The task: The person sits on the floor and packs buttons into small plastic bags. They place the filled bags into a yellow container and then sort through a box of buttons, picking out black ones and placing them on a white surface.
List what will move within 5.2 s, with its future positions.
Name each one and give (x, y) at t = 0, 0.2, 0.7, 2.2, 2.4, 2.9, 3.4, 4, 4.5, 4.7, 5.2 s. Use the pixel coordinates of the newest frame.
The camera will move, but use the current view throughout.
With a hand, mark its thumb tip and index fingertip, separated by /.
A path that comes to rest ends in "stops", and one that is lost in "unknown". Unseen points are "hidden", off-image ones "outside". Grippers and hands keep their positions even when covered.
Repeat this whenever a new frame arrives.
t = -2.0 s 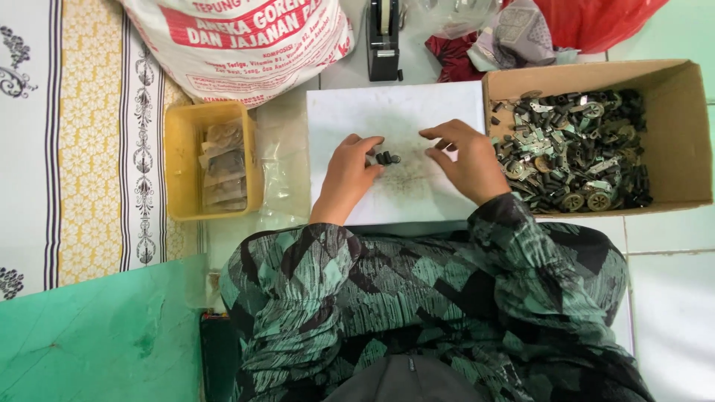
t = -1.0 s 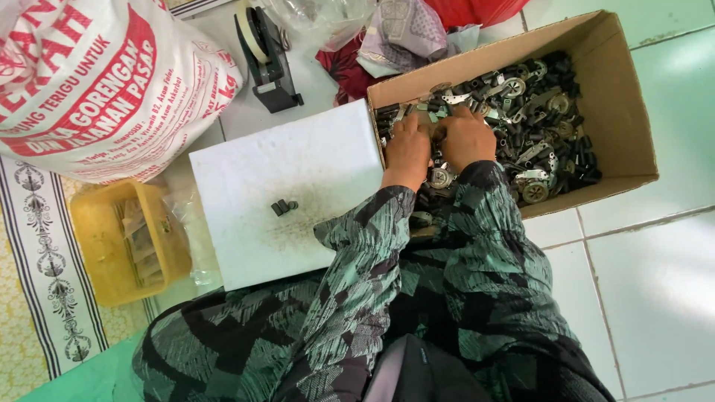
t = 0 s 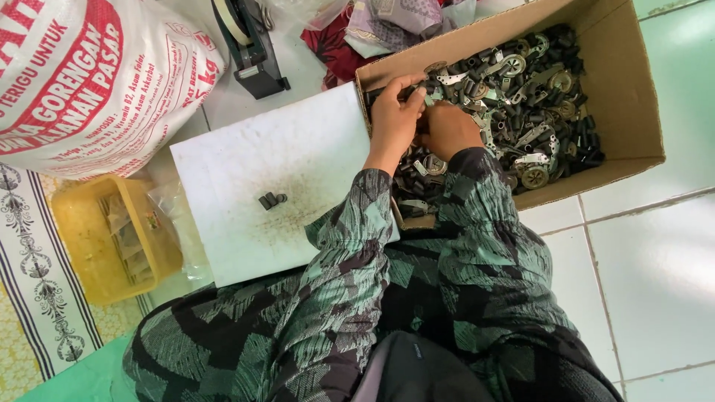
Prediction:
small black cylindrical pieces: hidden hidden hidden (407, 120) (311, 181) (247, 216) (246, 217) (249, 210) stops
left hand: (422, 90)/(426, 78) (423, 86)/(430, 81) (433, 122)/(435, 112) (188, 244)/(188, 218) (164, 263)/(171, 233) (185, 235)/(197, 203) (216, 221)/(217, 196) (188, 248)/(173, 216) (432, 204)/(440, 197) (427, 187)/(434, 188) (412, 172)/(430, 131)
right hand: (426, 138)/(426, 124) (443, 132)/(443, 132) (455, 124)/(451, 122) (386, 126)/(391, 122) (296, 200)/(297, 190) (245, 232)/(236, 217) (255, 223)/(239, 199) (285, 200)/(275, 175) (429, 143)/(430, 128) (436, 138)/(429, 138) (454, 97)/(446, 102)

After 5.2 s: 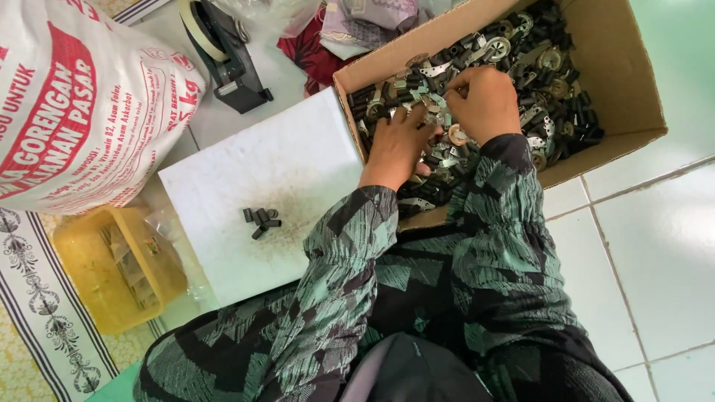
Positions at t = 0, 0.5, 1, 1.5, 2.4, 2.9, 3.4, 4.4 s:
left hand: (421, 170)/(435, 127) (407, 151)/(407, 130) (407, 159)/(409, 125) (392, 135)/(398, 140) (381, 123)/(407, 110) (381, 119)/(410, 97) (381, 119)/(413, 96) (384, 114)/(409, 96)
right hand: (455, 92)/(448, 98) (435, 127)/(430, 122) (434, 123)/(432, 120) (431, 111)/(429, 124) (429, 121)/(421, 124) (429, 126)/(419, 130) (445, 124)/(428, 120) (398, 136)/(400, 143)

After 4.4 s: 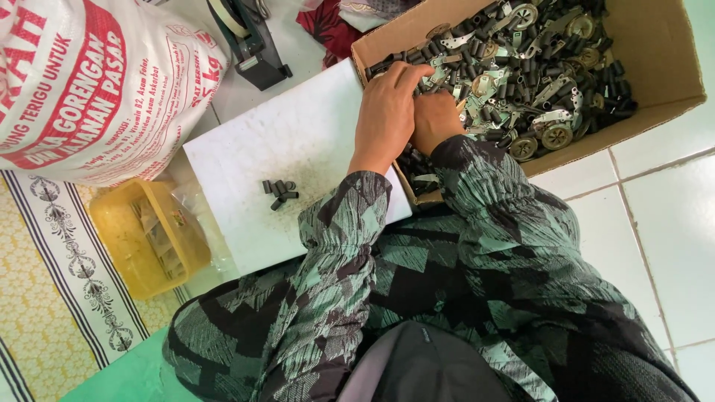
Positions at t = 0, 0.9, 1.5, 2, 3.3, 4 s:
small black cylindrical pieces: hidden (462, 78) (279, 186) (277, 184) (292, 183) (292, 183)
left hand: (403, 92)/(431, 72) (295, 168)/(295, 131) (273, 220)/(243, 180) (276, 212)/(253, 179) (412, 123)/(408, 103) (437, 162)/(435, 150)
right hand: (417, 118)/(419, 126) (436, 79)/(437, 76) (268, 190)/(265, 186) (277, 194)/(259, 183) (453, 86)/(432, 69) (467, 53)/(448, 50)

